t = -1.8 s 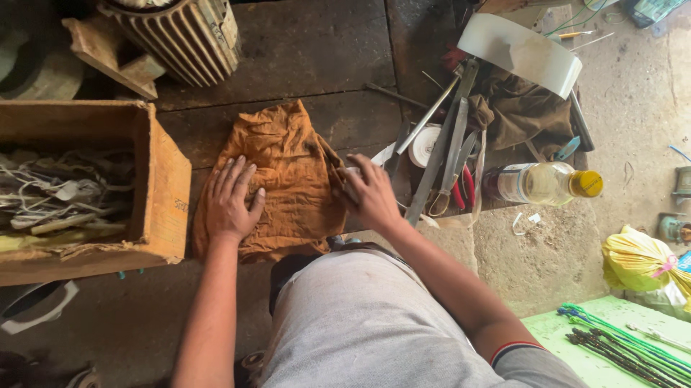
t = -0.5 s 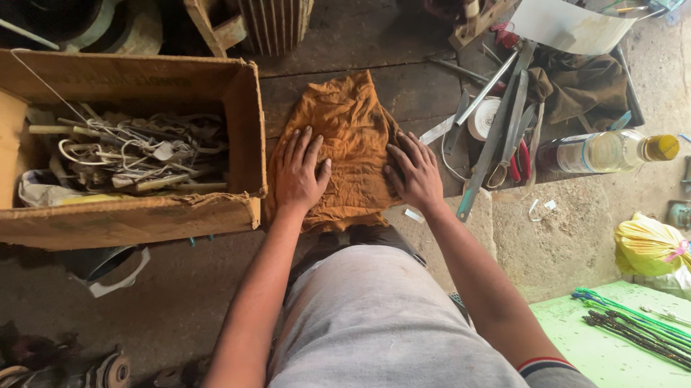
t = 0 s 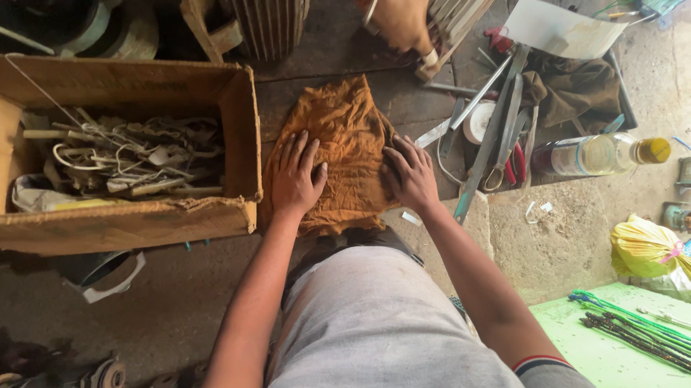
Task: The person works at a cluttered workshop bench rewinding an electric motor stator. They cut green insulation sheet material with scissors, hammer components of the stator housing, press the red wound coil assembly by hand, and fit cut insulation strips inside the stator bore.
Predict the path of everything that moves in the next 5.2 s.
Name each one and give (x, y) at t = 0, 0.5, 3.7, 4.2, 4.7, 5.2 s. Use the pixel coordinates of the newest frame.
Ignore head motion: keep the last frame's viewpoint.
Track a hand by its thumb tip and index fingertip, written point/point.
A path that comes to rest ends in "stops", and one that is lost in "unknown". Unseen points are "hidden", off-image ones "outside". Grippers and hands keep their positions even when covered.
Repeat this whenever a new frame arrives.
orange cloth: (343, 156) (349, 147) (399, 192) stops
motor stator with red windings: (443, 30) (443, 30) (442, 1) (413, 15) (386, 46) (386, 71)
left hand: (327, 159)/(318, 131) (331, 145)/(319, 122) outside (400, 50)/outside (352, 46)/(347, 7) (374, 104)/(327, 69)
right hand: (381, 159)/(384, 137) (399, 126)/(399, 113) unknown

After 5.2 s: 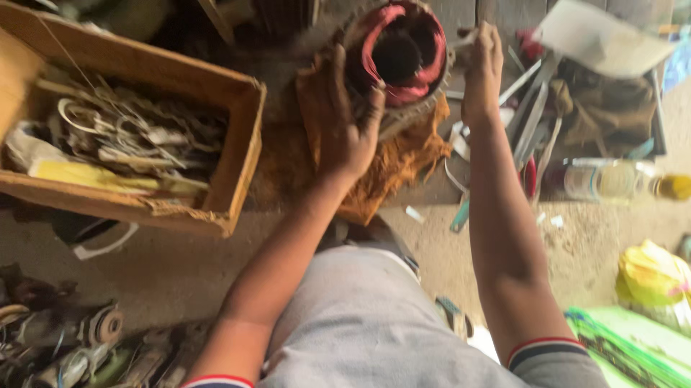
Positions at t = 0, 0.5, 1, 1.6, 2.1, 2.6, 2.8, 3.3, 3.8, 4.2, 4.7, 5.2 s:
motor stator with red windings: (396, 63) (370, 127) (381, 119) (380, 128) (381, 116) (378, 115) (380, 112) (375, 114) (379, 120) stops
cardboard box of scraps: (124, 129) (124, 129) (124, 129) (124, 129) (124, 129) (124, 129) (124, 129) (124, 129) (121, 140) (205, 150) (147, 146) (147, 146)
left hand: (379, 96)/(335, 54) (333, 51)/(366, 65) (341, 107)/(330, 71) (371, 181)/(358, 122) (377, 159)/(378, 138) (397, 163)/(384, 140) (391, 162)/(386, 139) (386, 157)/(393, 132) (228, 190)/(229, 170) (268, 197)/(259, 178) (321, 205)/(317, 196) (345, 216)/(339, 207)
right hand: (487, 14)/(463, 13) (374, 245)/(386, 202) (462, 150)/(449, 129) (453, 179)/(442, 157) (421, 164)/(406, 127) (425, 152)/(409, 120) (421, 160)/(404, 119) (456, 74)/(456, 63) (537, 99)/(503, 81) (449, 185)/(457, 181) (495, 161)/(510, 145) (477, 103)/(483, 89)

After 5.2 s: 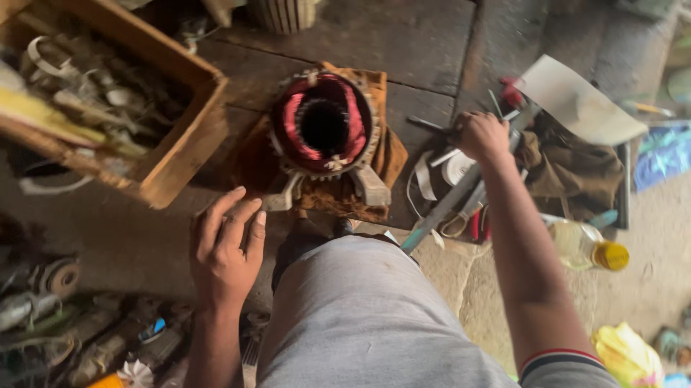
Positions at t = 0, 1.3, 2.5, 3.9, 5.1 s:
long red-handled screwdriver: (453, 133) (446, 161) (456, 173) (382, 117) (371, 76)
left hand: (260, 214)/(256, 203) (420, 205)/(436, 191) (335, 175)/(326, 144) (345, 167)/(323, 155) (339, 156)/(318, 154)
right hand: (450, 141)/(459, 128) (552, 272)/(550, 229) (583, 232)/(525, 175) (427, 119)/(409, 111) (417, 80)/(389, 66)

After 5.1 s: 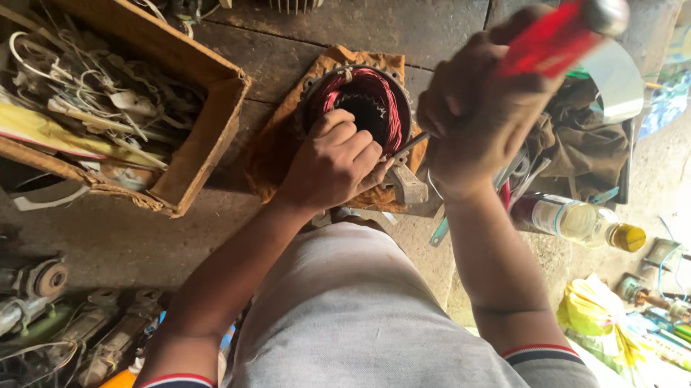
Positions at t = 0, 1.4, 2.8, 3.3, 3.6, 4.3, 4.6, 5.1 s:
motor stator with red windings: (358, 116) (361, 125) (353, 128) (357, 128) (359, 129) (358, 128) (357, 128) (358, 140)
long red-handled screwdriver: (475, 99) (482, 174) (455, 223) (461, 234) (481, 210) (491, 219) (461, 139) (372, 96)
left hand: (390, 161)/(366, 159) (364, 173)/(361, 138) (349, 164)/(360, 128) (357, 84)/(358, 56) (354, 83)/(353, 61) (371, 73)/(364, 66) (385, 70)/(386, 65) (378, 75)/(371, 67)
right hand: (527, 104)/(472, 77) (543, 200)/(499, 162) (450, 231)/(455, 202) (506, 260)/(488, 239) (507, 194)/(489, 190) (510, 204)/(499, 203) (442, 104)/(452, 133) (336, 55)/(348, 72)

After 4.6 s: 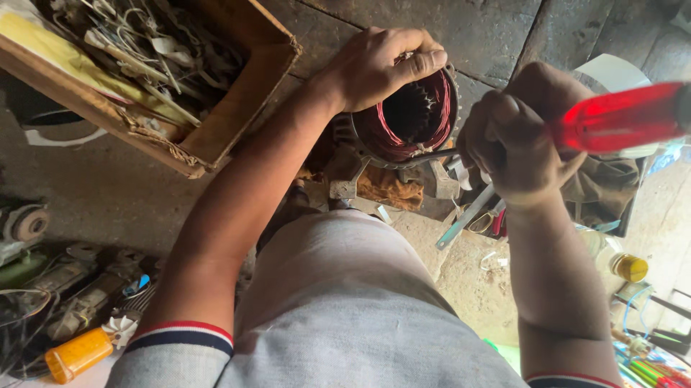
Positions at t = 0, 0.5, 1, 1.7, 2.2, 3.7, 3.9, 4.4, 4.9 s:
motor stator with red windings: (404, 114) (396, 127) (411, 109) (412, 115) (409, 110) (410, 98) (409, 90) (406, 85) (408, 81)
long red-handled screwdriver: (524, 138) (447, 79) (537, 200) (539, 172) (542, 127) (570, 78) (548, 67) (534, 62) (530, 55)
left hand: (443, 61)/(437, 58) (427, 66)/(419, 57) (404, 166)/(412, 145) (397, 150)/(413, 144) (400, 139)/(410, 141) (404, 99)/(399, 47) (403, 91)/(398, 50) (398, 95)/(394, 58) (399, 91)/(393, 50)
right hand: (514, 100)/(512, 132) (421, 31)/(428, 51) (529, 168)/(522, 172) (503, 151)/(512, 161) (513, 111)/(518, 113) outside/(661, 110) (677, 68)/(632, 83) (663, 13)/(608, 31) (686, 12)/(610, 20)

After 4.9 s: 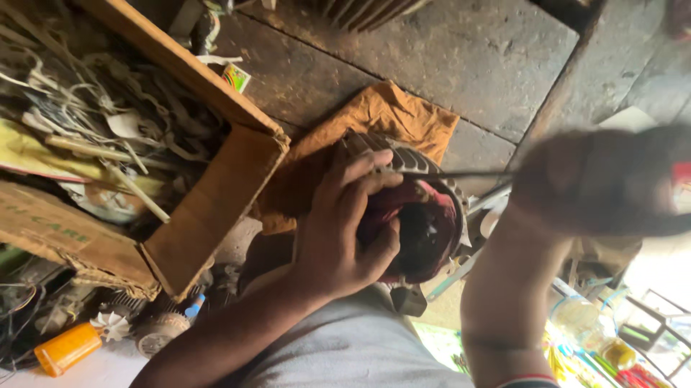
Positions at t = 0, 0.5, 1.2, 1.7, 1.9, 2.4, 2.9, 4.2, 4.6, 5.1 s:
motor stator with red windings: (408, 213) (405, 223) (407, 225) (407, 227) (408, 225) (408, 231) (385, 196) (397, 229) (396, 226) (395, 236)
long red-handled screwdriver: (551, 175) (537, 194) (559, 215) (537, 289) (493, 304) (524, 322) (309, 348) (515, 184) (553, 125) (528, 318)
left hand: (397, 219)/(393, 175) (393, 220)/(390, 182) (394, 222)/(389, 186) (393, 225)/(387, 197) (391, 225)/(381, 197) (386, 228)/(372, 206) (379, 250)/(339, 209) (385, 248)/(364, 215) (385, 246)/(361, 215) (380, 250)/(365, 217)
right hand: outside/(651, 169) (687, 249)/(633, 209) outside/(634, 249) outside/(594, 341) outside/(556, 374) outside/(565, 375) outside/(293, 325) outside/(559, 204) outside/(625, 92) (607, 339)/(552, 327)

